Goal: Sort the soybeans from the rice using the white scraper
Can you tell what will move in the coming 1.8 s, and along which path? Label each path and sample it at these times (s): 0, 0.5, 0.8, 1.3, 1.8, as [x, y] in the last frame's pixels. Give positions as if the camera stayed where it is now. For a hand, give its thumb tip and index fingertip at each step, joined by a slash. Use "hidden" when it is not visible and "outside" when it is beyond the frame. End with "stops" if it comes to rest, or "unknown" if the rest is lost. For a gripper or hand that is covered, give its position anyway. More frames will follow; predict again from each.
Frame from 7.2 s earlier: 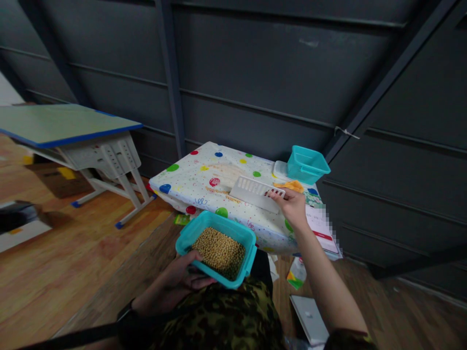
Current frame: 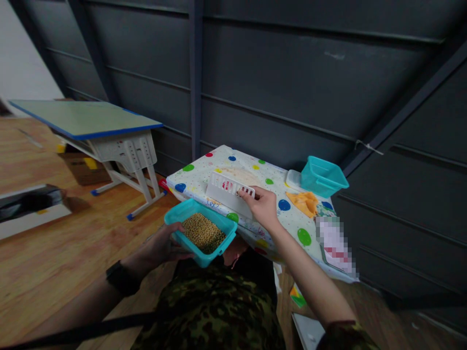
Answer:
white slotted scraper: [230, 194] [229, 196] [224, 203] [243, 194] [248, 198]
right hand: [239, 191]/[240, 198] [239, 195]/[239, 201] [236, 200]/[234, 205] [256, 191]/[257, 195] [258, 195]/[259, 202]

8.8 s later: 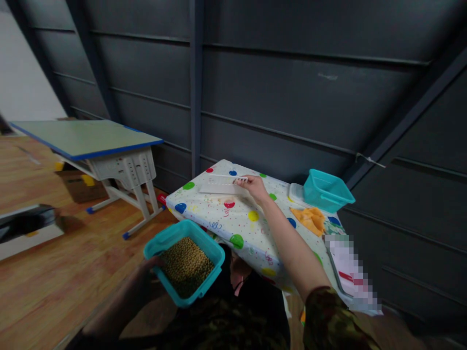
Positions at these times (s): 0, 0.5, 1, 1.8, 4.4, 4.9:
teal plastic tub of soybeans: [185, 262] [188, 260] [191, 262] [196, 266] [198, 267] [203, 271]
white slotted scraper: [221, 185] [220, 188] [227, 191] [228, 196] [232, 201] [234, 203]
right hand: [233, 182]/[234, 183] [228, 186]/[231, 187] [236, 188]/[239, 188] [236, 191]/[239, 191] [241, 194]/[243, 193] [242, 196]/[245, 194]

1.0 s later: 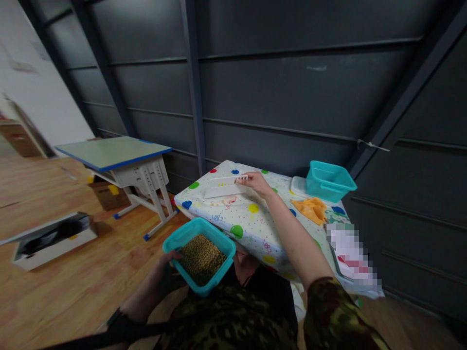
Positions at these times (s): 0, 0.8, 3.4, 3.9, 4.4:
teal plastic tub of soybeans: [197, 252] [202, 255] [204, 257] [208, 259] [210, 260]
white slotted scraper: [225, 187] [227, 191] [231, 196] [232, 197] [233, 199]
right hand: [232, 183]/[236, 183] [233, 186]/[237, 186] [238, 189]/[241, 188] [239, 190]/[242, 188] [240, 192]/[243, 190]

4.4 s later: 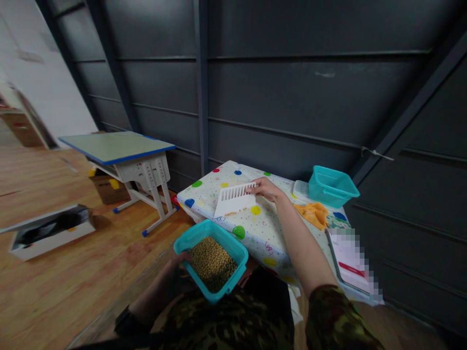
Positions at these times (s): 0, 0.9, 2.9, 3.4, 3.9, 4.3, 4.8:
teal plastic tub of soybeans: [211, 259] [226, 258] stops
left hand: [194, 256]/[191, 256] [211, 254]/[203, 252] [207, 256]/[201, 255] [207, 255]/[202, 256] unknown
right hand: [244, 193]/[246, 191] [250, 204]/[249, 204] [248, 187]/[252, 190] [248, 191]/[251, 192] stops

